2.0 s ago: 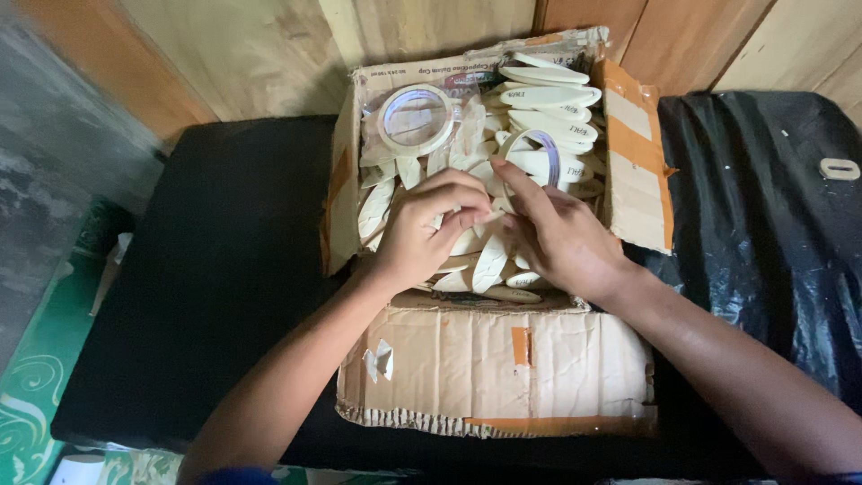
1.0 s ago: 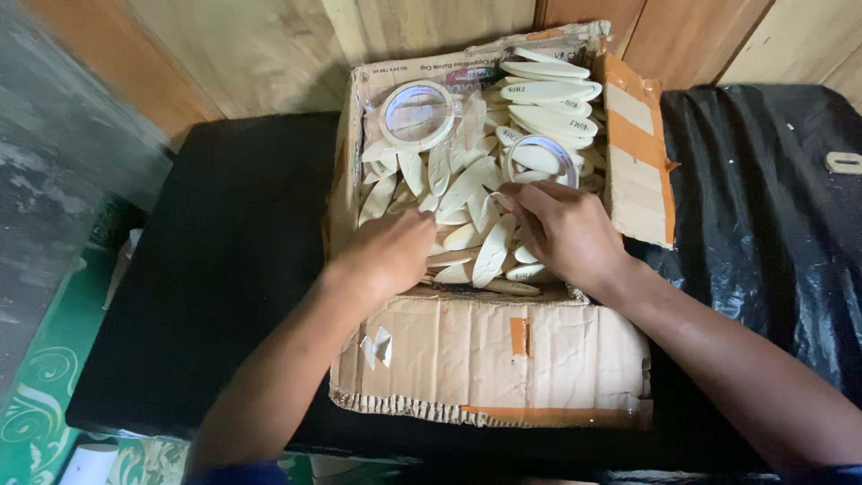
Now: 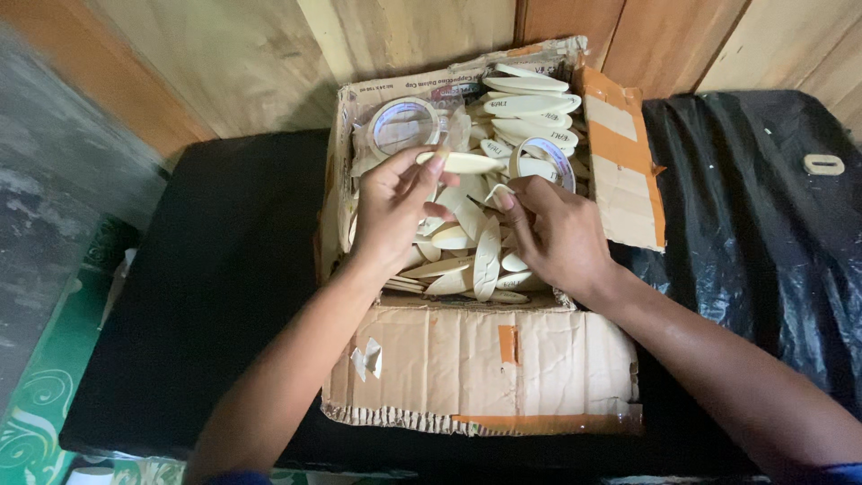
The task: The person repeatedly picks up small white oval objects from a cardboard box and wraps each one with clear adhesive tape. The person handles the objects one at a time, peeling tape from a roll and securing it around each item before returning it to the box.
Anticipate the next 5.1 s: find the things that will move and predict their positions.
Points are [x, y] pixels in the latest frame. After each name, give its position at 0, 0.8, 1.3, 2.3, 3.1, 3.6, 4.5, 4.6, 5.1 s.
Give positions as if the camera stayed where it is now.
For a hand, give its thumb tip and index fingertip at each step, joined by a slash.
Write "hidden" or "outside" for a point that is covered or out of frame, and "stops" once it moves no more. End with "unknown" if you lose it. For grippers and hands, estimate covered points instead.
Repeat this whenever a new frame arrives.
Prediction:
masking tape roll: [541, 170] [538, 171] [537, 172] [534, 174] [530, 175] [524, 174] [541, 180] stops
small white oval piece: [458, 163] [463, 200] [471, 188] [473, 202] [473, 206] [472, 209] [470, 193] stops
left hand: [440, 161]/[449, 151] [471, 202]/[471, 180] [456, 197]/[462, 171] [461, 217]/[482, 179] [470, 219]/[487, 187] [470, 218]/[478, 188] [446, 210]/[470, 181] [448, 210]/[473, 184] [448, 213]/[474, 189]
right hand: [510, 198]/[513, 198] [501, 197]/[510, 204] [501, 198]/[507, 204] [492, 203]/[507, 211] [489, 209]/[499, 209] [490, 220]/[493, 212] [502, 208]/[497, 204] stops

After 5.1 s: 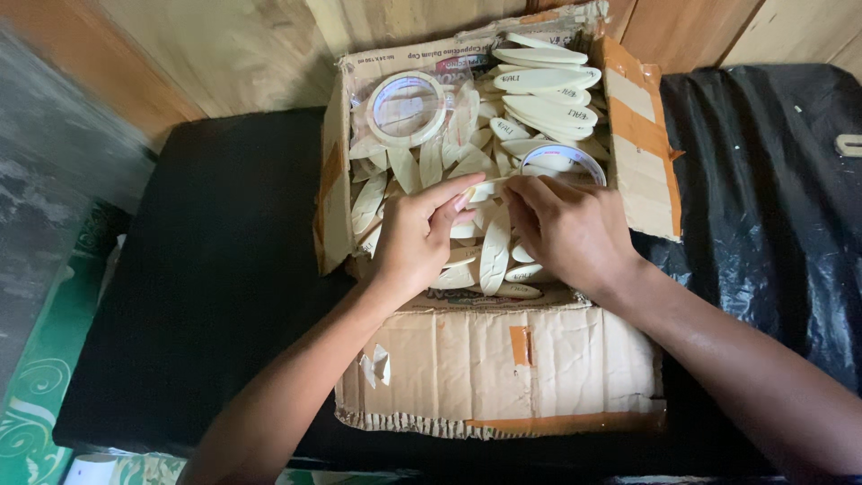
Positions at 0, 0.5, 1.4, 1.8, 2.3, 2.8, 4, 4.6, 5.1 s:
masking tape roll: [562, 174] [562, 174] [566, 162] [560, 164] [559, 162] [558, 161] [561, 157] [544, 159] [550, 162]
right hand: [514, 192]/[510, 190] [516, 196]/[512, 195] [517, 187]/[513, 182] [510, 195]/[506, 190] [534, 194]/[527, 152] [521, 189]/[518, 182] [520, 194]/[513, 178] [514, 204]/[496, 161] [511, 195]/[515, 187]

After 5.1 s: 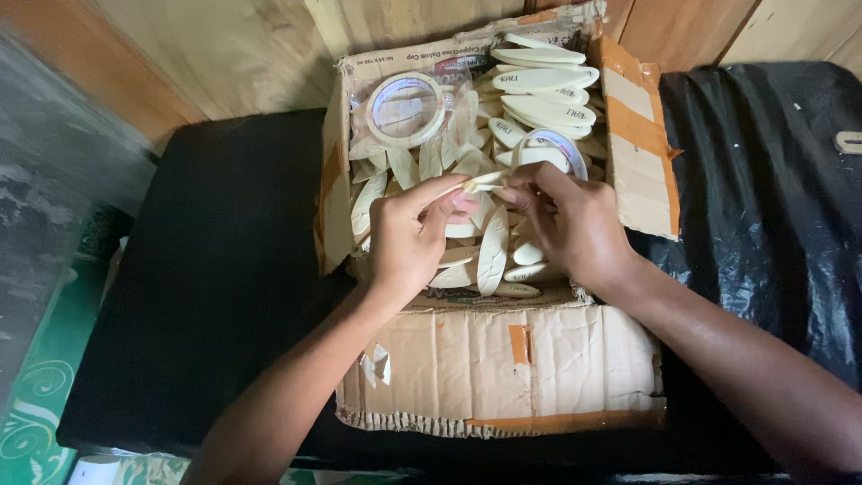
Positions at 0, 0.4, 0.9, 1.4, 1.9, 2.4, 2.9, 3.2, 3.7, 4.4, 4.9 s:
small white oval piece: [478, 182] [472, 188] [461, 197] [461, 196] [465, 203] [462, 198] [471, 197] [461, 197] [464, 202] [462, 202] [456, 206]
left hand: [455, 197]/[478, 181] [459, 196]/[476, 185] [462, 202]/[478, 191] [455, 200]/[473, 184] [472, 208]/[483, 186] [454, 210]/[479, 185] [448, 207]/[476, 189] [460, 203]/[477, 188] [461, 202]/[483, 189] [460, 206]/[485, 191] [470, 211]/[486, 197]
right hand: [509, 195]/[514, 186] [510, 190]/[512, 192] [515, 184]/[516, 185] [507, 187]/[512, 185] [503, 202]/[504, 192] [505, 202]/[504, 191] [507, 192]/[517, 166] [504, 196]/[503, 188] [514, 193]/[507, 188] [516, 193]/[509, 189] [506, 195]/[503, 192]

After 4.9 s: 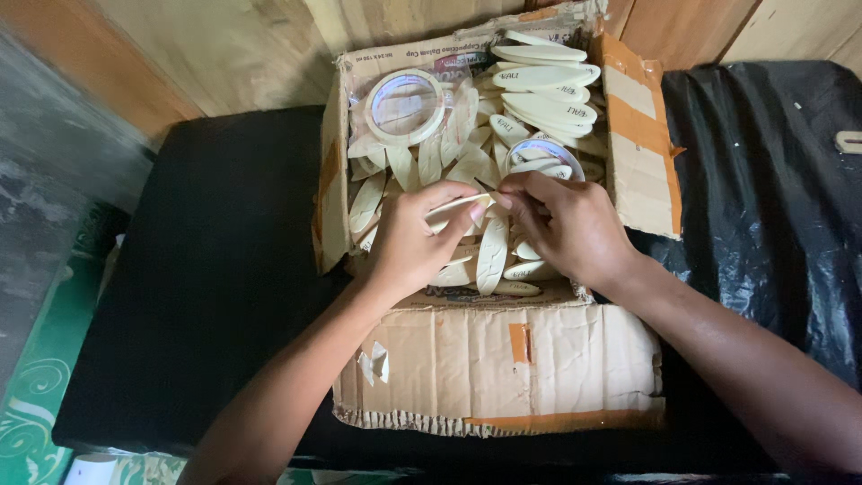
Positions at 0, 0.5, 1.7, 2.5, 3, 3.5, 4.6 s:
left hand: [470, 209]/[487, 195] [459, 200]/[480, 191] [463, 203]/[479, 199] [472, 211]/[487, 201] [464, 215]/[483, 211] [454, 183]/[465, 192] [466, 221]/[481, 155]
right hand: [507, 193]/[503, 190] [503, 206]/[495, 185] [506, 207]/[491, 190] [494, 208]/[488, 204] [497, 209]/[481, 207] [492, 222]/[513, 235] [493, 261]/[490, 248]

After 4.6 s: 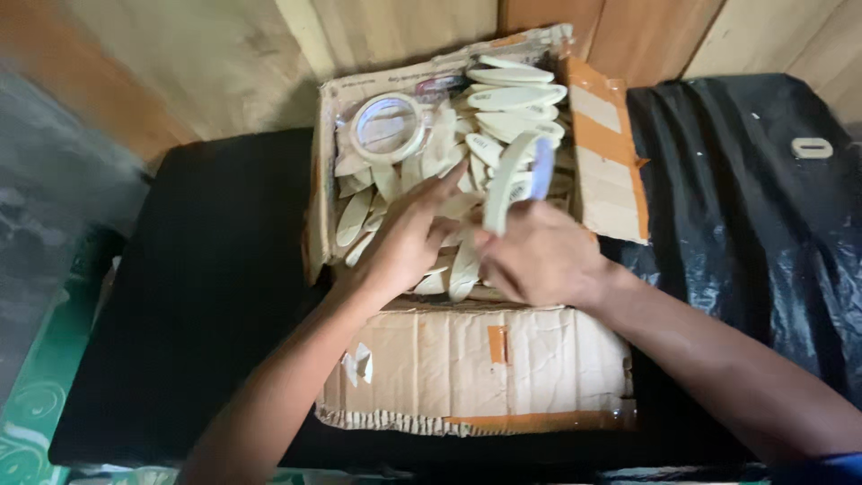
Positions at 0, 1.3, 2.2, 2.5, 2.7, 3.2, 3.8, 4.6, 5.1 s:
masking tape roll: [520, 181] [517, 168] [539, 159] [532, 154] [534, 157] stops
small white oval piece: hidden hidden hidden hidden hidden [407, 191] [434, 168] [458, 189] [469, 172]
left hand: [454, 226]/[464, 165] [485, 218]/[486, 164] [468, 205]/[479, 208] [453, 190]/[469, 187] [404, 212]/[421, 199] [391, 214]/[411, 209] [414, 172]/[418, 158] [462, 187]/[472, 175] [457, 193]/[471, 163]
right hand: [478, 262]/[475, 250] [509, 220]/[507, 135] [511, 201]/[489, 173] [515, 196]/[499, 187] [508, 194]/[496, 191] [509, 200]/[491, 193] [511, 192]/[493, 190] [501, 198]/[501, 194] [504, 198]/[502, 197]

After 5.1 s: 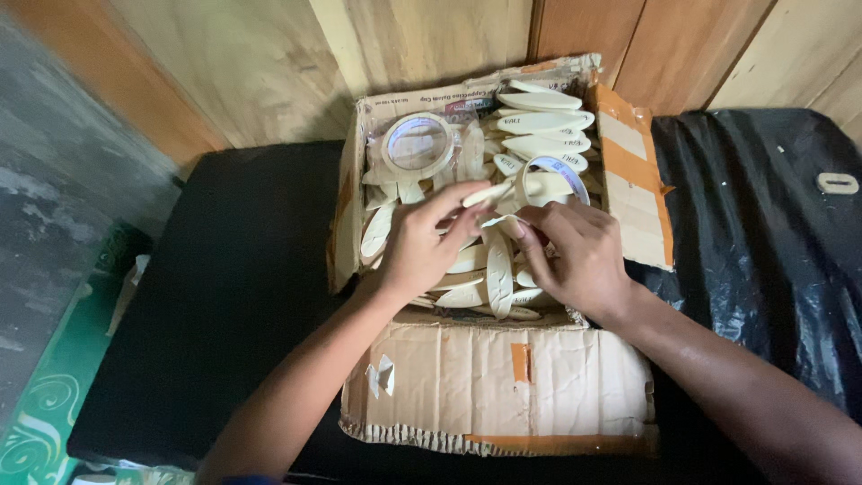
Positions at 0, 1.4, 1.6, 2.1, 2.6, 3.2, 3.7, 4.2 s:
small white oval piece: [486, 194] [482, 221] [482, 221] [481, 222] [480, 225] [481, 225] [482, 225] [489, 203]
left hand: [473, 214]/[489, 185] [479, 235]/[500, 205] [479, 235]/[500, 203] [479, 236]/[502, 204] [478, 244]/[501, 209] [477, 246]/[499, 203] [481, 242]/[500, 207] [468, 228]/[489, 194]
right hand: [520, 221]/[518, 220] [508, 222]/[515, 223] [505, 221]/[514, 223] [506, 222]/[509, 223] [504, 224]/[514, 230] [507, 227]/[516, 225] [505, 225]/[529, 241] [506, 232]/[523, 250]

